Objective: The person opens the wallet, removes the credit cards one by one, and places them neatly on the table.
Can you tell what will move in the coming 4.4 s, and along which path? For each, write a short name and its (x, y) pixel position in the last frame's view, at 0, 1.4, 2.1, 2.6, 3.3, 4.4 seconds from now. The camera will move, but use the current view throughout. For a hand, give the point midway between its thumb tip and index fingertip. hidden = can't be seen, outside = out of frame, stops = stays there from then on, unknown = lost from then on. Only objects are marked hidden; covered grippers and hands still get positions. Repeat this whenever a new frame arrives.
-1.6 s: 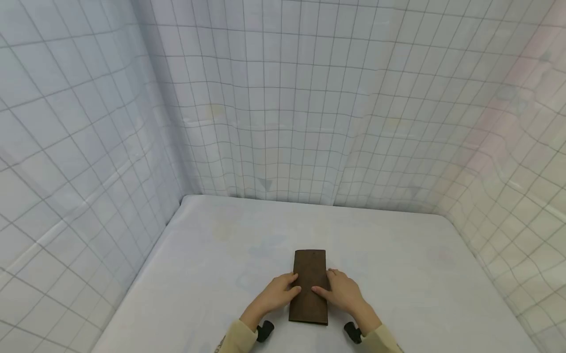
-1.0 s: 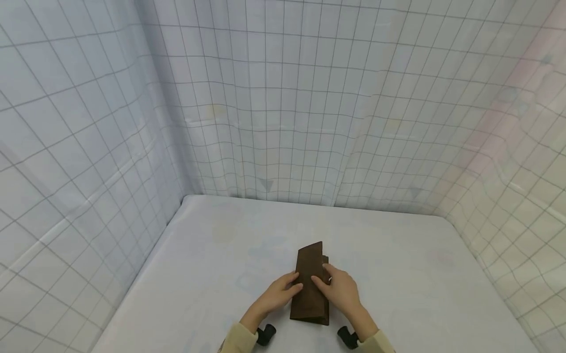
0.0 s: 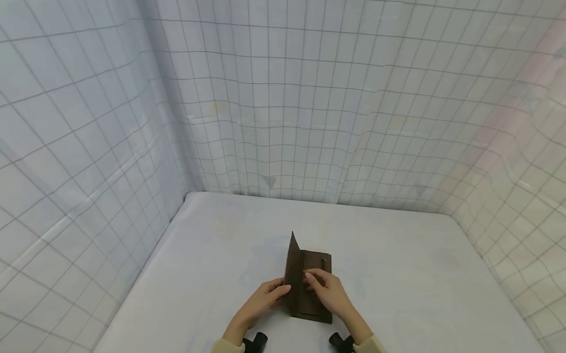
left hand: (283, 280) (256, 295) (253, 299) (254, 295) (272, 302) (263, 303)
right hand: (296, 273) (316, 281) (311, 278) (296, 273) (281, 274) (293, 272)

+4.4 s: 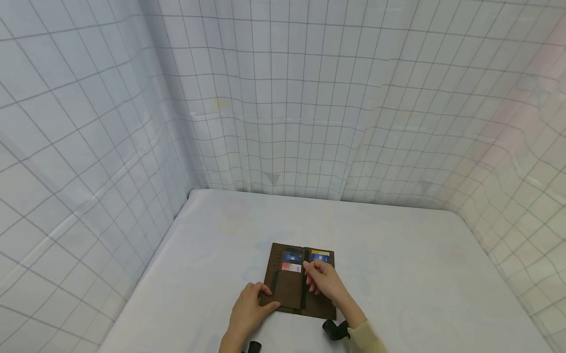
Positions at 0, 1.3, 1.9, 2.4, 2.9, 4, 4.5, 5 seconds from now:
left hand: (266, 300) (266, 298) (266, 299) (266, 300) (265, 300) (270, 289) stops
right hand: (296, 269) (294, 252) (291, 253) (290, 254) (290, 252) (290, 248) (291, 245) (291, 243)

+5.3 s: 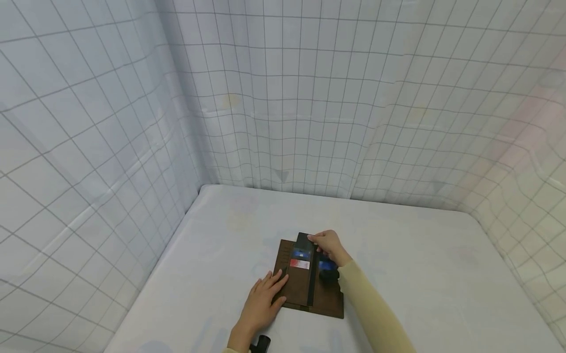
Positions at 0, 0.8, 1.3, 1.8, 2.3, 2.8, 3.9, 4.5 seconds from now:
plain black card: (305, 241) (306, 240) (307, 238) (307, 239) (309, 238) (312, 239) (314, 241) (323, 238)
right hand: (299, 239) (305, 236) (308, 235) (310, 234) (314, 236) (317, 241) (318, 245) (326, 244)

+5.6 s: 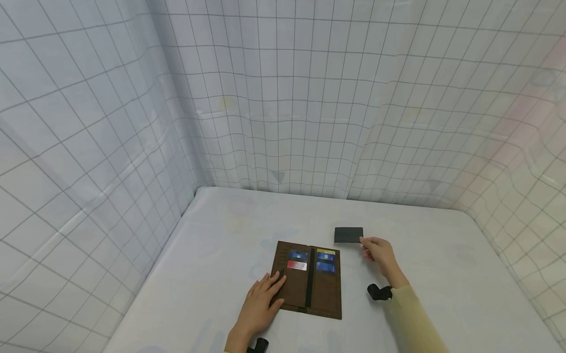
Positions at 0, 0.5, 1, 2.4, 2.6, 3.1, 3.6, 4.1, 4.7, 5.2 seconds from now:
plain black card: (348, 235) (355, 237) (357, 240) stops
right hand: (351, 241) (358, 243) (359, 245) (361, 251) (362, 251) (363, 250) (358, 249) (325, 244) (299, 252) (297, 253)

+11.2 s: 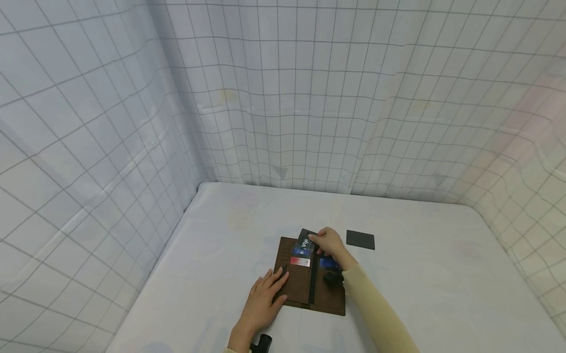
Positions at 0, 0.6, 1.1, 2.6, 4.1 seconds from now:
dark VIP card: (307, 241) (307, 241) (307, 240) (316, 240) (366, 234)
right hand: (304, 236) (306, 235) (309, 237) (320, 243) (371, 240)

